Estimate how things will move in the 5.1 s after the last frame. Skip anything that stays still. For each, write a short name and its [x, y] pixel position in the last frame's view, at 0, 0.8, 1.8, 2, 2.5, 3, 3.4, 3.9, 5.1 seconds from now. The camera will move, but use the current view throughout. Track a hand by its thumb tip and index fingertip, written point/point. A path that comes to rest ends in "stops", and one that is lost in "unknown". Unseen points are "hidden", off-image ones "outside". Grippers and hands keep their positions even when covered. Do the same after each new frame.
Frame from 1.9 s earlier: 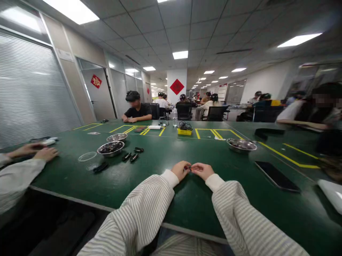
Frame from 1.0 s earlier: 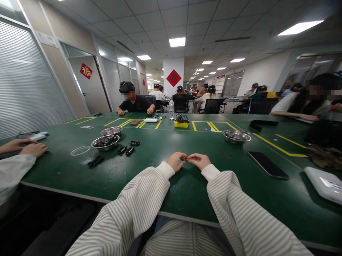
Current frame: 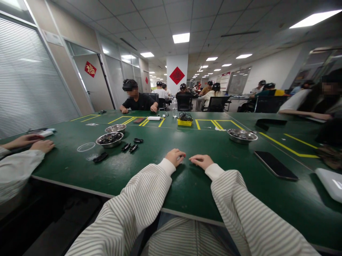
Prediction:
small orange-red cap: [176, 154] [153, 147] [189, 156] [197, 158] [194, 159] [191, 159] [190, 159] [192, 159] [157, 145]
small dark red and black cylindrical part: [181, 157] hidden [142, 155] [142, 155] [163, 157] [185, 159] [186, 158] [187, 160] hidden
left hand: [183, 158]/[185, 156] [146, 153]/[148, 147] [198, 166]/[196, 154] [195, 166]/[195, 154] [145, 156]/[145, 155] [186, 161]/[188, 159] [188, 162]/[189, 159] [190, 163]/[192, 160] [151, 151]/[151, 146]
right hand: [192, 161]/[190, 160] [194, 161]/[192, 161] [196, 160]/[194, 154] [196, 161]/[195, 158] [195, 161]/[194, 160] [192, 161]/[191, 160] [192, 161]/[191, 159] [192, 161]/[192, 160] [193, 160]/[193, 162]

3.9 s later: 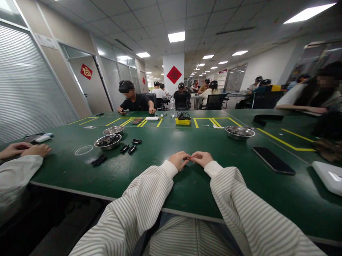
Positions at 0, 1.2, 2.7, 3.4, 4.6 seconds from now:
small orange-red cap: [191, 158] [155, 145] hidden [189, 157] [191, 157]
left hand: [189, 162]/[191, 159] [150, 152]/[149, 146] [151, 155]/[150, 149] [187, 161]/[190, 155] [189, 160]/[191, 157]

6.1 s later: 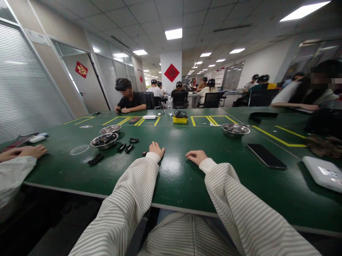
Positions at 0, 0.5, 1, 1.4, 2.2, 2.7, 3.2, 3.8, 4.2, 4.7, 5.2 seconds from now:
small orange-red cap: hidden hidden hidden [187, 153] [186, 152] [187, 153] [170, 149] [152, 144] [152, 144] hidden hidden
small dark red and black cylindrical part: [144, 154] [144, 154] [164, 153] [181, 153] [182, 153] [181, 154] hidden hidden hidden [143, 154] [143, 154]
left hand: [164, 148]/[157, 142] [191, 164]/[191, 151] [145, 151]/[144, 150] [182, 156]/[185, 152] [184, 156]/[187, 151] [185, 156]/[187, 153] [156, 146]/[158, 144] [149, 149]/[149, 143] [152, 153]/[149, 147] [165, 149]/[157, 143] [193, 166]/[193, 154]
right hand: [189, 157]/[186, 157] [192, 156]/[189, 151] [188, 157]/[188, 155] [188, 156]/[186, 154] [188, 155]/[187, 153] [189, 155]/[187, 155] [190, 156]/[186, 156] [190, 156]/[186, 156] [190, 157]/[186, 157] [190, 157]/[186, 157] [191, 156]/[189, 152]

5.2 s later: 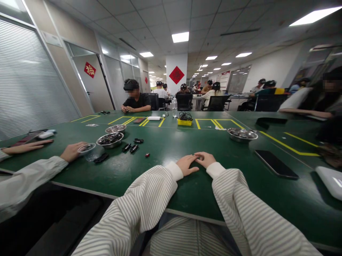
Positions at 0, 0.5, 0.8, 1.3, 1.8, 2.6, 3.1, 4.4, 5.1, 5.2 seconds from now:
small dark red and black cylindrical part: [148, 155] [161, 156] [169, 157] [185, 158] [185, 159] hidden hidden hidden [147, 159] [147, 159]
left hand: [199, 170]/[198, 158] [151, 154]/[150, 153] [169, 156]/[172, 153] [187, 161]/[189, 155] [189, 162]/[192, 157] [188, 161]/[191, 158] [155, 147]/[156, 146] [168, 149]/[158, 144] [200, 169]/[196, 154] [190, 166]/[187, 151]

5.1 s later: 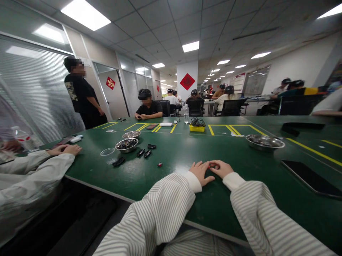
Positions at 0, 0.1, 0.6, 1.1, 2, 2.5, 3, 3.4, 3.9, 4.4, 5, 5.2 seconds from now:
small orange-red cap: hidden [209, 167] [208, 167] [205, 165] [206, 166] [187, 158] [172, 152] [183, 156] [198, 162] [215, 168] [211, 168] [209, 168]
small dark red and black cylindrical part: [160, 165] [160, 165] [179, 165] [201, 166] [201, 167] [171, 153] [170, 156] [168, 160] [166, 164] [166, 164] [190, 167] [199, 168]
left hand: [215, 179]/[210, 162] [204, 174]/[200, 158] [176, 167]/[178, 165] [203, 169]/[206, 165] [204, 169]/[207, 166] [173, 153]/[174, 153] [169, 159]/[169, 151] [179, 161]/[173, 149] [200, 166]/[193, 156] [202, 171]/[196, 156] [183, 165]/[187, 162] [198, 169]/[202, 165]

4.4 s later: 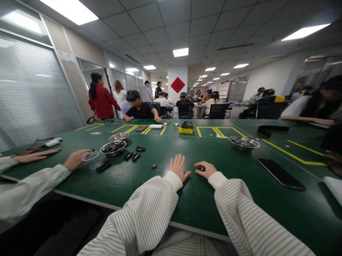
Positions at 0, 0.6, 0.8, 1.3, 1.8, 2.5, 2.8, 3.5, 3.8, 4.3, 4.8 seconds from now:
small orange-red cap: [203, 169] [198, 168] [197, 168] [194, 166] [194, 168] [194, 168] [180, 160] hidden hidden hidden [191, 171]
small dark red and black cylindrical part: [154, 166] [178, 168] [187, 169] [190, 166] [189, 168] [188, 169] [178, 160] [170, 162] [167, 162] [161, 164] [173, 167]
left hand: [190, 172]/[185, 158] [172, 167]/[176, 164] [186, 170]/[190, 166] [192, 170]/[194, 166] [192, 171]/[195, 166] [194, 171]/[195, 169] [180, 161]/[181, 160] [163, 158]/[163, 158] [175, 164]/[171, 154] [193, 178]/[194, 165] [171, 162]/[169, 156]

